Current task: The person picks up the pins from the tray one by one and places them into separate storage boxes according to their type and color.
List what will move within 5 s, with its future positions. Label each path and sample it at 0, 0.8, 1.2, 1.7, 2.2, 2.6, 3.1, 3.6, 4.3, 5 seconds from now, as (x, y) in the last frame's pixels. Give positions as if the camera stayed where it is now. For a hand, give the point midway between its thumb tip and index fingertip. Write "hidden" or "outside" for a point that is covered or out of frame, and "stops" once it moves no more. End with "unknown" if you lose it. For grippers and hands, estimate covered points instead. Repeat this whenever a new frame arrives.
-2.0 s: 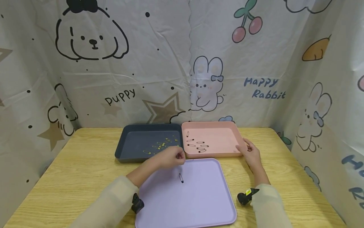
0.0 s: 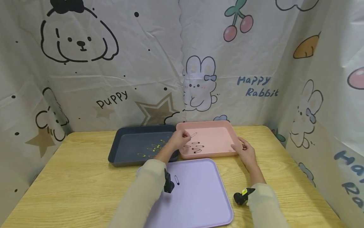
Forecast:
black safety pin: (193, 135) (192, 133) (190, 145) stops
left hand: (188, 139) (187, 137) (186, 135) (184, 135) (180, 141) (179, 150) (177, 167) (174, 174) (173, 177) (177, 179)

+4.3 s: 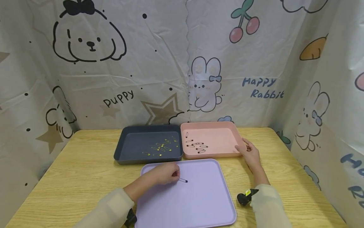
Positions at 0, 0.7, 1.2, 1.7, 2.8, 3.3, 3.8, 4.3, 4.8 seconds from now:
black safety pin: (183, 181) (182, 184) (184, 182) (189, 167) (199, 139) (212, 141) (210, 138) (213, 149) (213, 149)
left hand: (177, 176) (181, 178) (179, 180) (182, 167) (194, 141) (205, 143) (204, 142) (204, 137) (203, 136)

